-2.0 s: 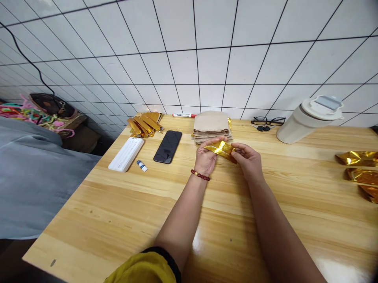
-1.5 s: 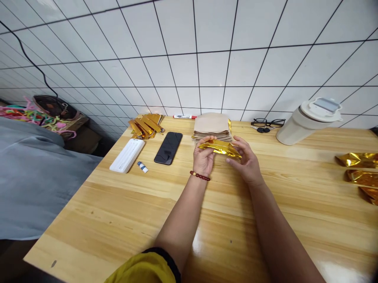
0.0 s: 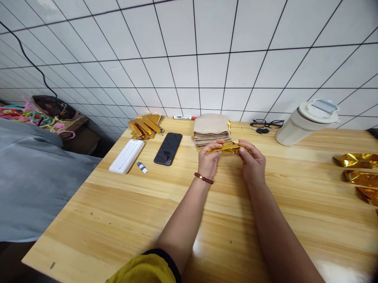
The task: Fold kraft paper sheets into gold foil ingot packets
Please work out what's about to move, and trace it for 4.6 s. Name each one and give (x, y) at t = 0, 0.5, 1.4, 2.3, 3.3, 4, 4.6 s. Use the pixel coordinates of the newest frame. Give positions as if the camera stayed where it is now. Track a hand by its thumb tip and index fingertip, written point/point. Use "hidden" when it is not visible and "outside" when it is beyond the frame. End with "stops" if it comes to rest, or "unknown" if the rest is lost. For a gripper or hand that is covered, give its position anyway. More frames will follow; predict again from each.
left hand: (224, 152)/(221, 148) (222, 148)/(216, 144) (217, 142)/(214, 147) (225, 150)/(219, 139) (222, 145)/(218, 140) (222, 144)/(217, 140) (231, 152)/(226, 143)

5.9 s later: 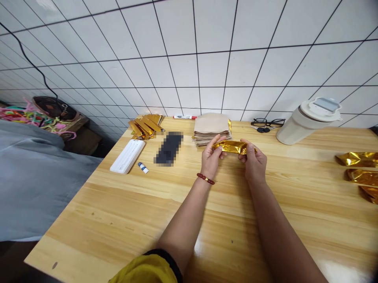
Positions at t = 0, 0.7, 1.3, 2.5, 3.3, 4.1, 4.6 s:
folded gold foil ingot: (231, 147) (239, 148) stops
left hand: (225, 146)/(221, 134) (231, 149)/(229, 137) (231, 150)/(229, 136) (224, 143)/(221, 133) (228, 148)/(227, 137) (228, 146)/(226, 136) (219, 142)/(222, 135)

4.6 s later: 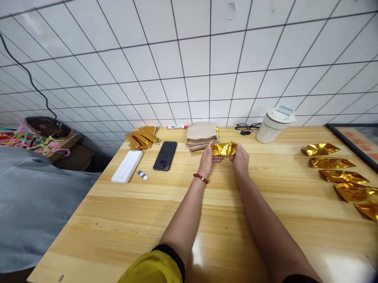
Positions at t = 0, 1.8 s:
folded gold foil ingot: (224, 149) (324, 136)
left hand: (209, 145)/(212, 140) (218, 148)/(218, 145)
right hand: (240, 144)/(231, 143) (342, 123)/(335, 133)

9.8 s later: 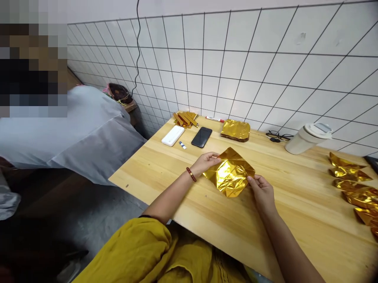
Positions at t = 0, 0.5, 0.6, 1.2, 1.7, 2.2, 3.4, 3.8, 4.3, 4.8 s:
gold foil sheet with kraft back: (230, 173) (226, 177) (226, 178) (237, 164) (260, 154) (243, 198) (238, 190) (240, 197) (236, 191) (237, 192)
left hand: (223, 163)/(220, 161) (219, 163)/(214, 163) (218, 164)/(214, 164) (217, 165)/(215, 153) (222, 168)/(220, 161) (211, 157)/(208, 154) (233, 184)/(242, 174) (237, 191)/(241, 179) (234, 188)/(235, 175) (233, 186)/(233, 173)
right hand: (248, 178)/(248, 178) (243, 182)/(245, 181) (244, 182)/(244, 181) (253, 177)/(255, 177) (274, 175)/(278, 177) (228, 208)/(225, 203) (219, 201)/(229, 176) (245, 217)/(256, 192) (219, 218)/(233, 193) (234, 210)/(247, 188)

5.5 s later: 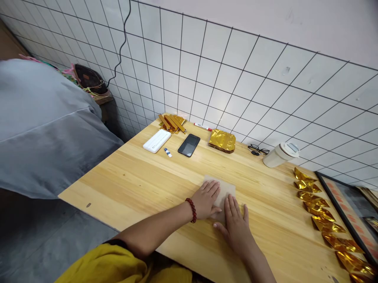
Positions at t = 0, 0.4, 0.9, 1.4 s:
right hand: (213, 219)/(225, 197) (210, 208)/(219, 186) (222, 212)/(229, 190) (216, 210)/(223, 188)

